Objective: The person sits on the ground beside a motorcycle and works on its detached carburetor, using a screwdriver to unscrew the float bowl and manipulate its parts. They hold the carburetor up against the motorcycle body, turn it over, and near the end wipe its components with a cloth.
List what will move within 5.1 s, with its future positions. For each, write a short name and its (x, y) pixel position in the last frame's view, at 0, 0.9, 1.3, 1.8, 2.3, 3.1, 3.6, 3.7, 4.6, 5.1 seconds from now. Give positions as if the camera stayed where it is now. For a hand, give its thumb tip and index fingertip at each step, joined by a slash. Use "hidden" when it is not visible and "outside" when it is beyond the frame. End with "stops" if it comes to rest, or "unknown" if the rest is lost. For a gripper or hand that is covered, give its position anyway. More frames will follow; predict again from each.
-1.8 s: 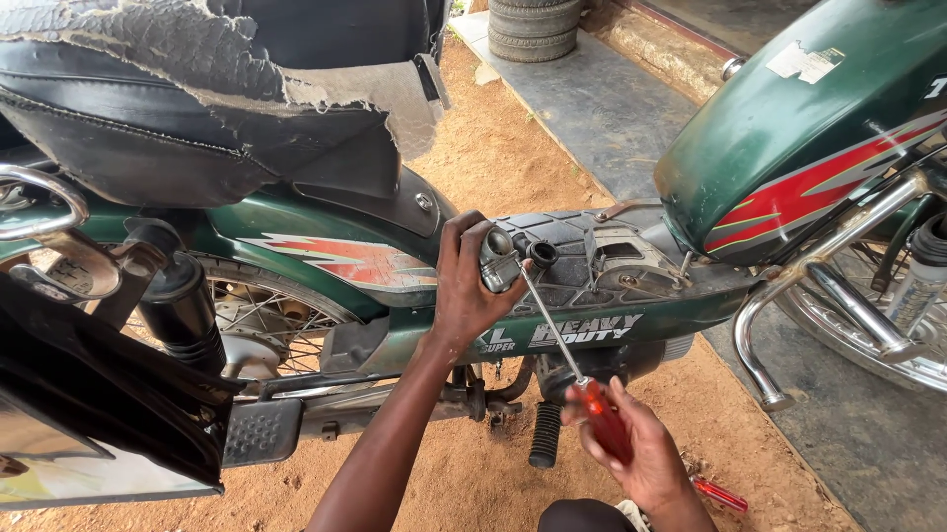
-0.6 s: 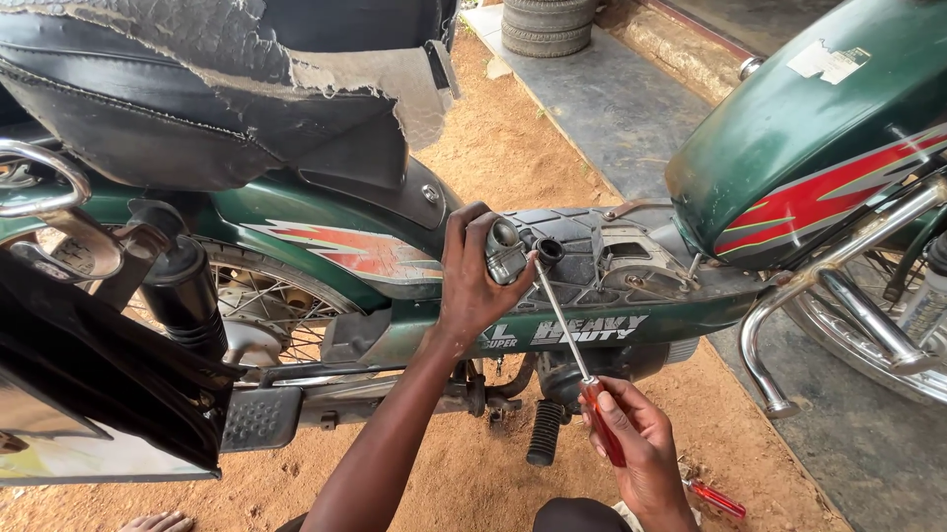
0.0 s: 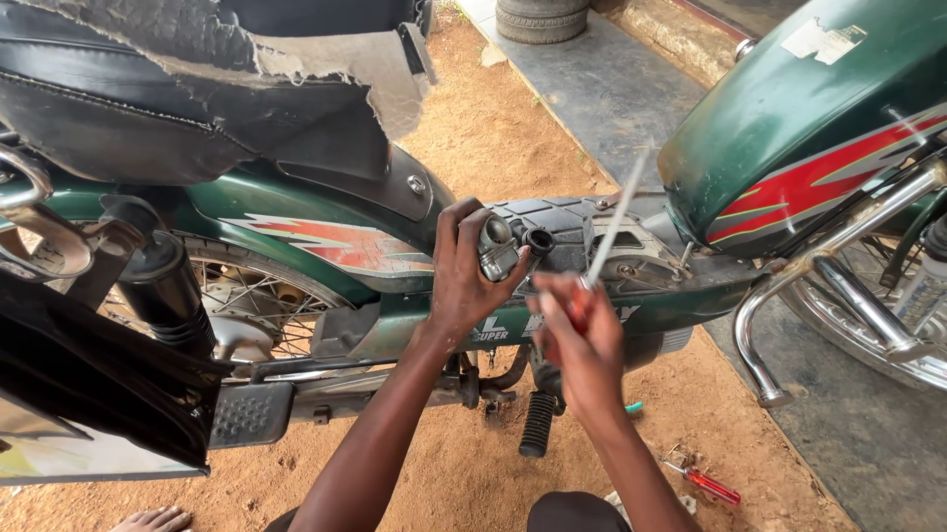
metal carburetor: (497, 248) (493, 251) (486, 255) (490, 261) (516, 296) (520, 324) (446, 280) (446, 283) (464, 277) (459, 267)
long red-handled screwdriver: (590, 278) (566, 270) (538, 256) (581, 314) (564, 309) (570, 329) (577, 403) (549, 439) (557, 431) (558, 417)
small float bowl screw: (530, 272) (522, 270) (518, 269) hidden hidden hidden hidden (505, 290) stops
left hand: (523, 250)/(488, 206) (515, 256)/(485, 212) (504, 257)/(479, 216) (509, 268)/(484, 224) (512, 321)/(508, 244) (518, 375)/(517, 271) (459, 327)/(442, 236) (461, 326)/(439, 233) (487, 325)/(450, 230) (478, 306)/(439, 220)
right hand: (546, 301)/(555, 292) (538, 274)/(549, 272) (539, 276)/(546, 271) (530, 310)/(541, 288) (508, 336)/(514, 302) (554, 345)/(534, 336) (569, 450)/(565, 390) (571, 487)/(570, 424) (564, 472)/(574, 426) (578, 444)/(550, 428)

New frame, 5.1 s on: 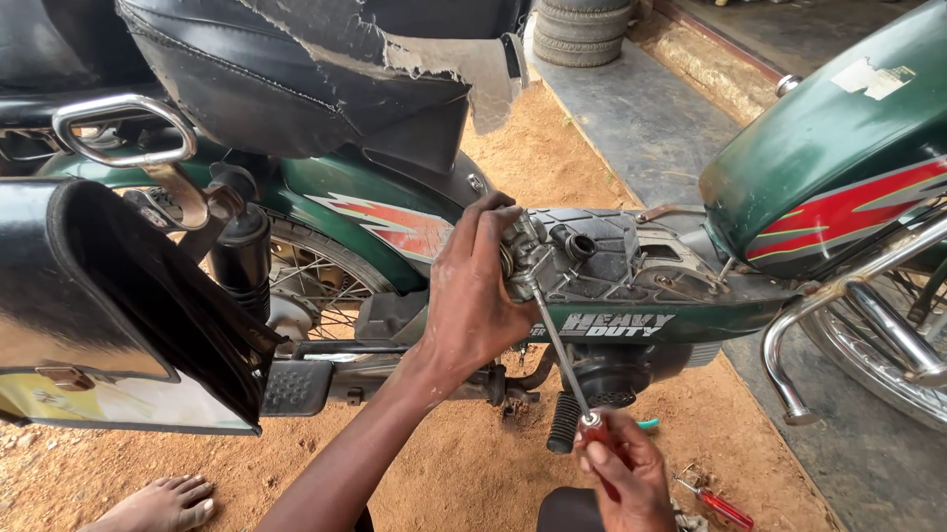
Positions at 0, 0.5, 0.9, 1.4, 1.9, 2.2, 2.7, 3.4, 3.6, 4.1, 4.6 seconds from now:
long red-handled screwdriver: (587, 414) (592, 414) (584, 407) (579, 411) (582, 416) (584, 408) (589, 412) (593, 403) (595, 411) (599, 407) (603, 402)
left hand: (537, 293)/(515, 212) (544, 292)/(520, 205) (548, 288)/(521, 202) (543, 289)/(516, 201) (542, 288)/(519, 199) (546, 284)/(520, 197) (549, 283)/(522, 195) (546, 283)/(523, 195) (555, 290)/(526, 198) stops
right hand: (606, 439)/(578, 424) (620, 418)/(591, 412) (610, 430)/(584, 417) (614, 435)/(576, 426) (618, 434)/(571, 433) (606, 433)/(583, 406) (621, 421)/(580, 417) (620, 423)/(587, 409) (625, 429)/(586, 434) (628, 431)/(600, 429) (621, 428)/(604, 412)

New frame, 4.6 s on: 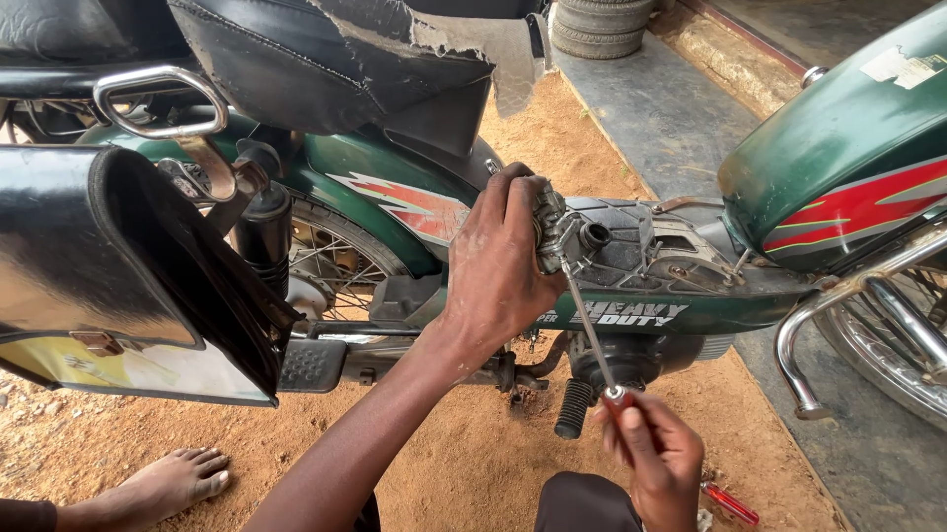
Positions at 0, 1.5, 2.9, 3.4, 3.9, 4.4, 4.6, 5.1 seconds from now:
metal carburetor: (555, 231) (567, 222) (606, 264) (620, 261) (618, 251) (620, 246) (619, 247) (632, 246)
long red-handled screwdriver: (611, 387) (608, 326) (651, 388) (630, 412) (625, 413) (624, 416) (639, 410) (630, 405)
left hand: (570, 268)/(537, 182) (556, 235)/(558, 185) (612, 315)/(614, 212) (620, 306)/(620, 218) (623, 293)/(617, 204) (626, 292)/(618, 206) (617, 296)/(616, 209) (620, 299)/(632, 205)
right hand: (628, 413)/(613, 397) (605, 348)/(620, 340) (647, 415)/(656, 392) (634, 437)/(633, 416) (639, 437)/(623, 420) (650, 435)/(616, 431) (642, 434)/(645, 417) (655, 426)/(628, 413)

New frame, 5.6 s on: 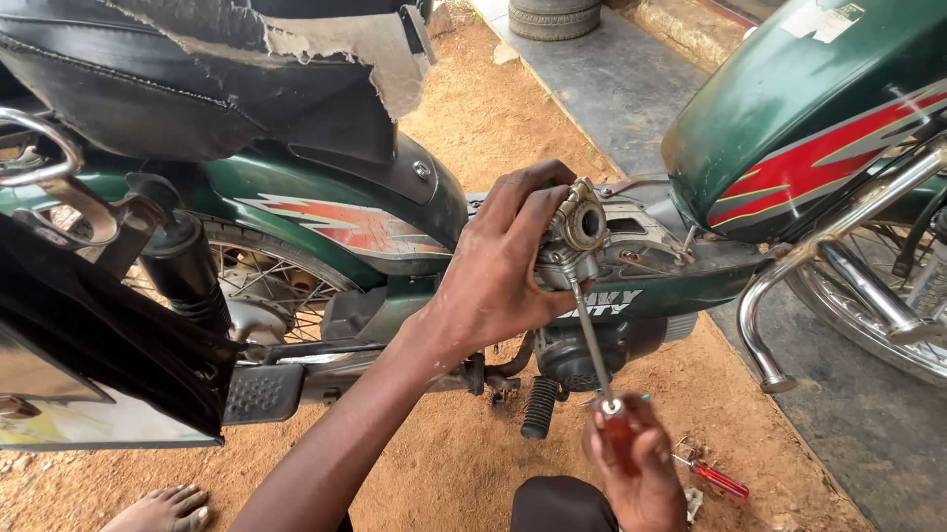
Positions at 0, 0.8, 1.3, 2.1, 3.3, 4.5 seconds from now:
metal carburetor: (574, 233) (566, 224) (561, 229) (542, 222) (526, 213) (515, 219)
long red-handled screwdriver: (608, 400) (602, 402) (608, 410) (600, 388) (587, 371) (584, 298)
left hand: (574, 294)/(568, 186) (563, 285)/(560, 178) (565, 289)/(558, 181) (554, 276)/(535, 175) (538, 258)/(516, 169) (514, 267)/(504, 187)
right hand: (638, 419)/(605, 403) (633, 394)/(593, 396) (645, 419)/(597, 435) (638, 397)/(596, 388) (582, 406)/(605, 380) (538, 290)/(539, 287)

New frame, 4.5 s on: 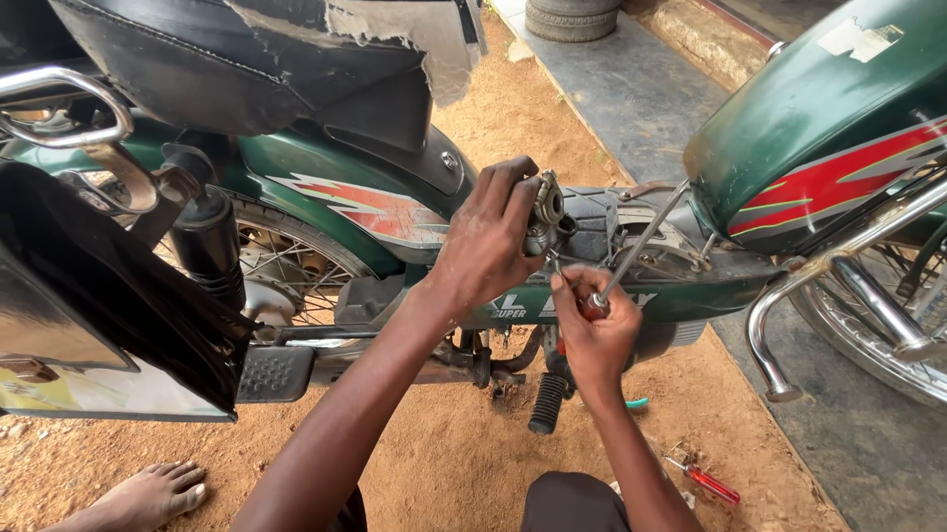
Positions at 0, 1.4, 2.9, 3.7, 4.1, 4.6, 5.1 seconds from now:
metal carburetor: (543, 214) (512, 189) stops
long red-handled screwdriver: (604, 294) (662, 498) hidden (649, 510) (647, 508) (648, 507) (644, 495)
left hand: (538, 261)/(535, 182) (505, 231)/(505, 163) (500, 226)/(498, 159) stops
right hand: (559, 284)/(560, 281) (634, 489)/(643, 492) unknown

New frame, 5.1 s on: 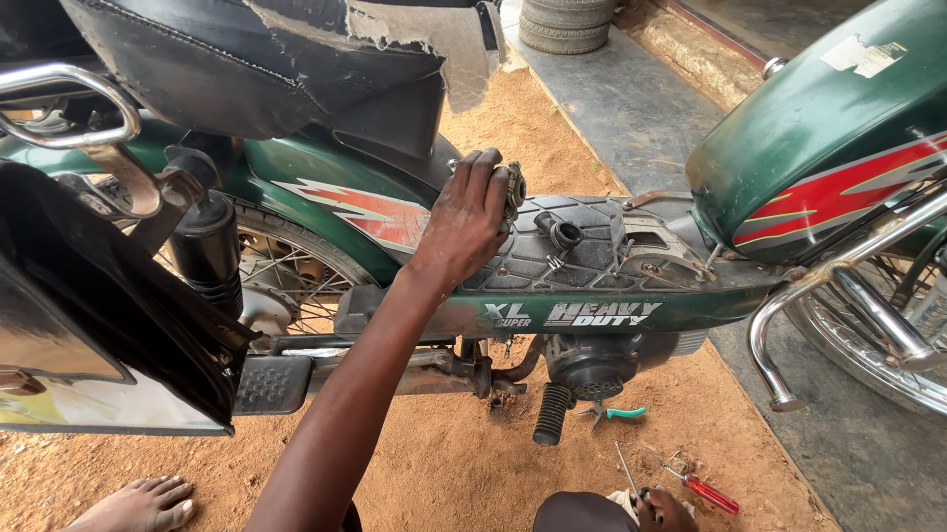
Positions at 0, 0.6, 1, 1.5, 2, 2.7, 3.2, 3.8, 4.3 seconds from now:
metal carburetor: (511, 192) (507, 180) (504, 180) (506, 177) (508, 178) (508, 177) (500, 179) (493, 175) (509, 190)
left hand: (500, 228)/(502, 167) (494, 204)/(496, 159) (497, 196)/(495, 159) (494, 199)/(495, 156) (492, 198)/(496, 156) (490, 199)/(495, 157) (481, 208)/(488, 167) (478, 196)/(480, 156) (503, 223)/(498, 165)
right hand: (639, 501)/(649, 487) (518, 360)/(563, 283) (537, 407)/(569, 334) (510, 402)/(536, 326) (512, 401)/(541, 325) (509, 406)/(536, 328) (624, 422)/(643, 375) outside/(624, 525) unknown

